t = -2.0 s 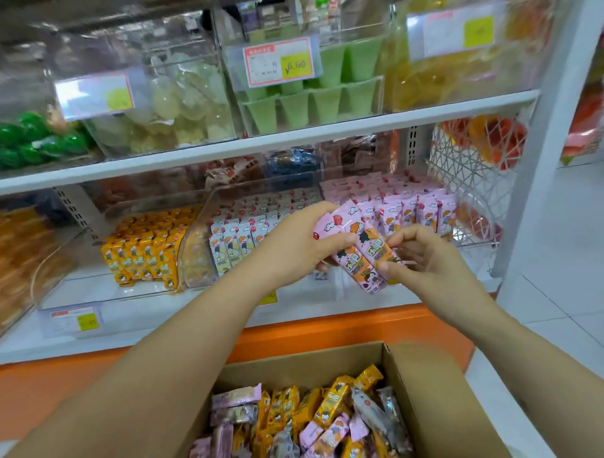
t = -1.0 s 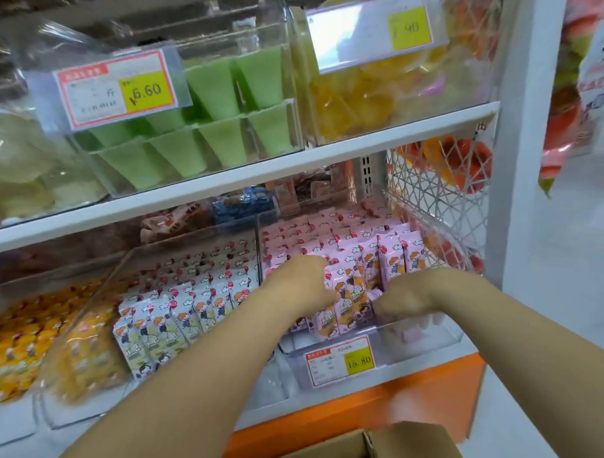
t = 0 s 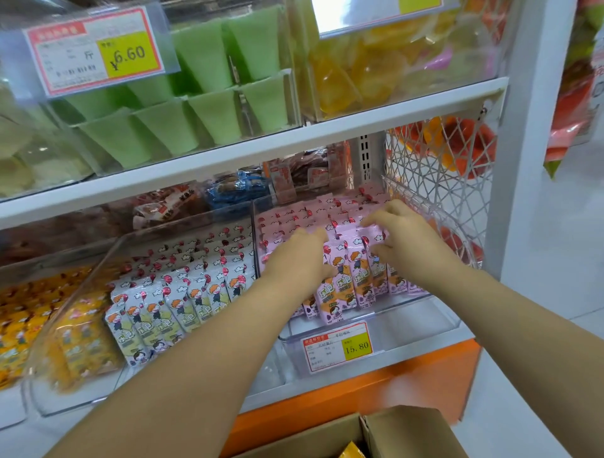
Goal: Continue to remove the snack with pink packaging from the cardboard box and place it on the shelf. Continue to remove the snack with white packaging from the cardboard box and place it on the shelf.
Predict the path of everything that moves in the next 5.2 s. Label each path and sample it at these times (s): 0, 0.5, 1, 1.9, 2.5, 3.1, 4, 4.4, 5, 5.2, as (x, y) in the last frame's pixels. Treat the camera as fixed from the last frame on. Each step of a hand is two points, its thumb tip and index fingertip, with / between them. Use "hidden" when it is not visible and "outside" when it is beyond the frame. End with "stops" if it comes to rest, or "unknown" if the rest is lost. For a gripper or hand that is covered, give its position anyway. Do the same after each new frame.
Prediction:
bunch of pink snack packs: (343, 276) (334, 287) (332, 287) (336, 280) (332, 269) stops
left hand: (337, 269)/(323, 237) (326, 277)/(325, 243) (327, 287)/(324, 245) (321, 267)/(320, 229) outside outside outside outside outside outside
right hand: (371, 245)/(358, 221) (329, 283)/(324, 239) (326, 276)/(326, 239) (352, 260)/(338, 243) outside/(307, 418) outside outside outside outside outside

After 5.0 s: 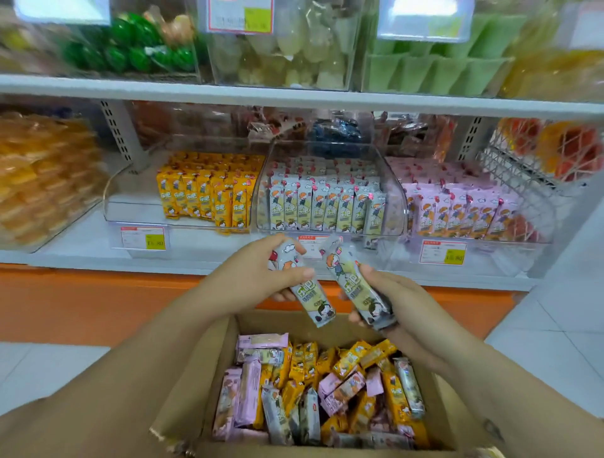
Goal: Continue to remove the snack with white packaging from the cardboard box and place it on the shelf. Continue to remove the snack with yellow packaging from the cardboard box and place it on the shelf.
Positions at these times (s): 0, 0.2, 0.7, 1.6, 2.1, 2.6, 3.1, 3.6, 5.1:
white snack pack: (303, 283) (292, 272) (230, 244) (340, 213) (349, 219) (343, 215) (341, 217) (342, 211) (342, 211)
white snack pack: (359, 285) (332, 267) (219, 217) (354, 209) (366, 215) (360, 215) stops
bunch of yellow snack packs: hidden hidden hidden hidden hidden hidden hidden (342, 345) (324, 355)
left hand: (314, 267)/(310, 252) (299, 254)/(290, 230) (229, 220)/(226, 204) (353, 206)/(340, 179) (356, 216)/(348, 187) (352, 212)/(348, 183) (346, 211)/(345, 186) (324, 277)/(333, 270) (324, 360)/(314, 345)
right hand: (356, 266)/(337, 282) (333, 248)/(316, 261) (218, 224)/(222, 230) (395, 231)/(394, 194) (395, 227)/(399, 187) (395, 233)/(395, 201) (394, 230)/(393, 201) (372, 305)/(361, 296) (337, 372)/(333, 342)

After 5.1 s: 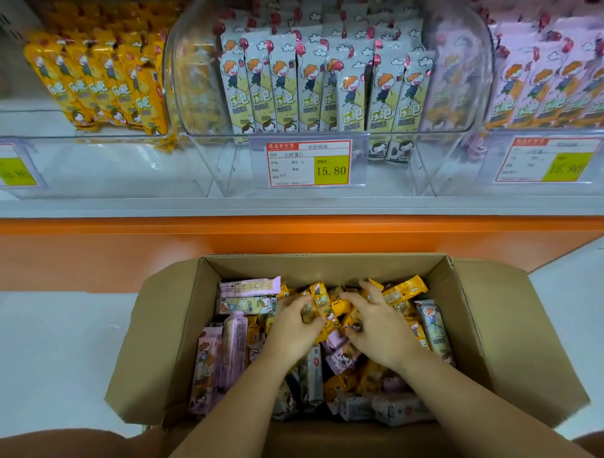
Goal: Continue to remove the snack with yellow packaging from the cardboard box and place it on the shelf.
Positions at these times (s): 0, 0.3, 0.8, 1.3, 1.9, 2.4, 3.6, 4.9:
bunch of yellow snack packs: (326, 312) (331, 317) (359, 352) (357, 354) (355, 357) (349, 344) (66, 91) (109, 98)
left hand: (326, 314)/(314, 292) (324, 308)/(308, 295) (363, 342)/(346, 302) (363, 330)/(353, 301) (352, 339)/(352, 302) (346, 339)/(351, 295) (48, 86)/(61, 48) (47, 106)/(75, 82)
right hand: (343, 327)/(338, 289) (334, 323)/(341, 309) (376, 338)/(376, 326) (376, 343)/(352, 289) (391, 364)/(360, 322) (379, 343)/(374, 312) (76, 92)/(76, 55) (93, 153)/(83, 136)

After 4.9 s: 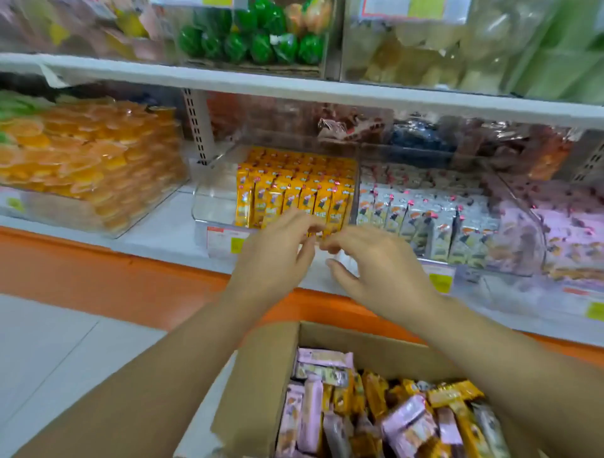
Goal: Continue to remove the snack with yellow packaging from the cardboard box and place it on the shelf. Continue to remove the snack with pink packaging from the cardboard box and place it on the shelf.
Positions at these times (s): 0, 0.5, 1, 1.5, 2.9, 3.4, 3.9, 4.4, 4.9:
bunch of pink snack packs: (408, 427) (408, 427) (412, 439) (409, 438) (539, 370) outside (559, 242) (526, 263) (541, 251)
left hand: (313, 236)/(324, 226) (376, 394)/(379, 378) outside/(391, 452) (401, 433)/(401, 409) (516, 379)/(522, 346) outside (559, 233)/(544, 204) (518, 238)/(513, 211) (573, 287)/(582, 285)
right hand: (332, 264)/(323, 253) (446, 433)/(434, 402) (437, 453)/(410, 403) (424, 448)/(401, 402) (575, 373)/(544, 345) outside (570, 232)/(564, 208) (543, 245)/(540, 215) (593, 300)/(579, 287)

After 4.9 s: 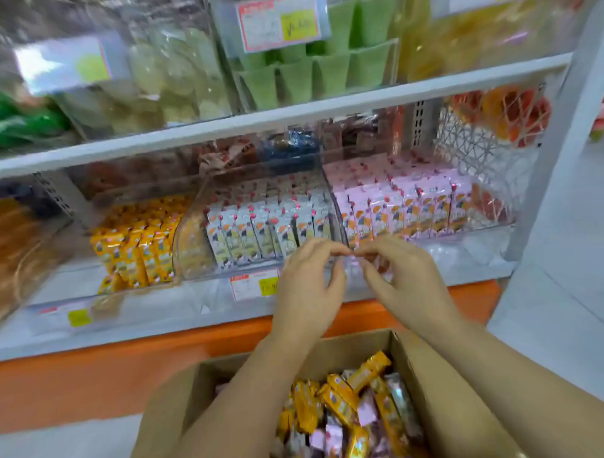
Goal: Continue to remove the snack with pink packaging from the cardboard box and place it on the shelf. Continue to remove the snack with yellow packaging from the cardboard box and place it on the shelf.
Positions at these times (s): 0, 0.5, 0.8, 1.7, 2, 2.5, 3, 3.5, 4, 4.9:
bunch of yellow snack packs: hidden hidden hidden (300, 403) (306, 398) (300, 399) (276, 405) (282, 410) (269, 395) (55, 333)
yellow snack pack: (368, 371) (368, 371) (368, 371) (368, 371) (366, 375) (362, 383) (359, 390) (354, 392) (322, 387) (99, 307)
left hand: (341, 258)/(352, 252) (282, 417)/(288, 402) (285, 453)/(283, 431) (290, 388)/(285, 396) (288, 390)/(292, 387) (286, 409)/(287, 362) (268, 396)/(260, 373) (275, 400)/(266, 378) (263, 389)/(257, 364) (52, 320)/(54, 284)
right hand: (364, 262)/(353, 254) (378, 438)/(377, 395) (371, 451)/(369, 403) (308, 419)/(298, 380) (304, 419)/(312, 379) (306, 419)/(307, 380) (352, 401)/(361, 370) (354, 399)/(355, 376) (320, 384)/(314, 364) (66, 311)/(52, 261)

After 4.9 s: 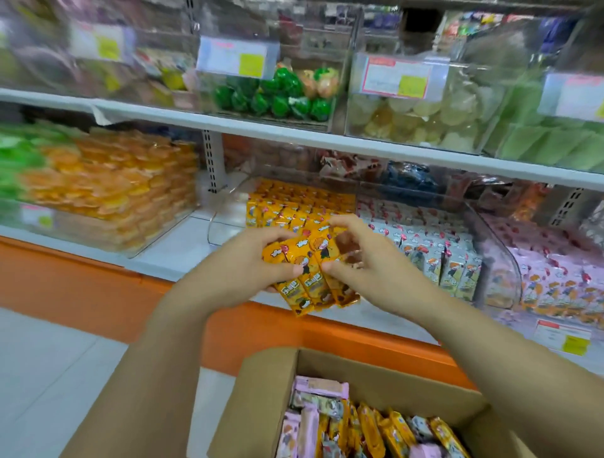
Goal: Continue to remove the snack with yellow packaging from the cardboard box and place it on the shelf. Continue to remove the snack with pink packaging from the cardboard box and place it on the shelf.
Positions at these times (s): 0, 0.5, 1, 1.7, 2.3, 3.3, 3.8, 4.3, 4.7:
bunch of yellow snack packs: (300, 274) (308, 243) (310, 244) stops
yellow snack pack: (335, 266) (329, 244) (330, 250) stops
pink snack pack: (427, 449) (427, 449) (427, 449) (427, 449) (425, 443) (403, 421) (432, 402) (465, 403) (459, 404)
pink snack pack: (321, 386) (321, 386) (321, 386) (321, 386) (321, 386) (339, 395) (357, 431) (377, 417) (381, 429)
left hand: (305, 263)/(309, 235) (315, 240)/(318, 219) (309, 240)/(312, 208) (337, 323)/(351, 315) (336, 415)/(332, 392) (333, 406)/(339, 395) (354, 391)/(347, 405) (342, 409)/(346, 383) (347, 404)/(359, 395)
right hand: (318, 260)/(316, 216) (329, 238)/(330, 226) (332, 231)/(326, 235) (409, 374)/(400, 374) outside/(416, 428) (408, 449)/outside (438, 412)/(431, 399) (464, 401)/(453, 387) (469, 396)/(451, 359)

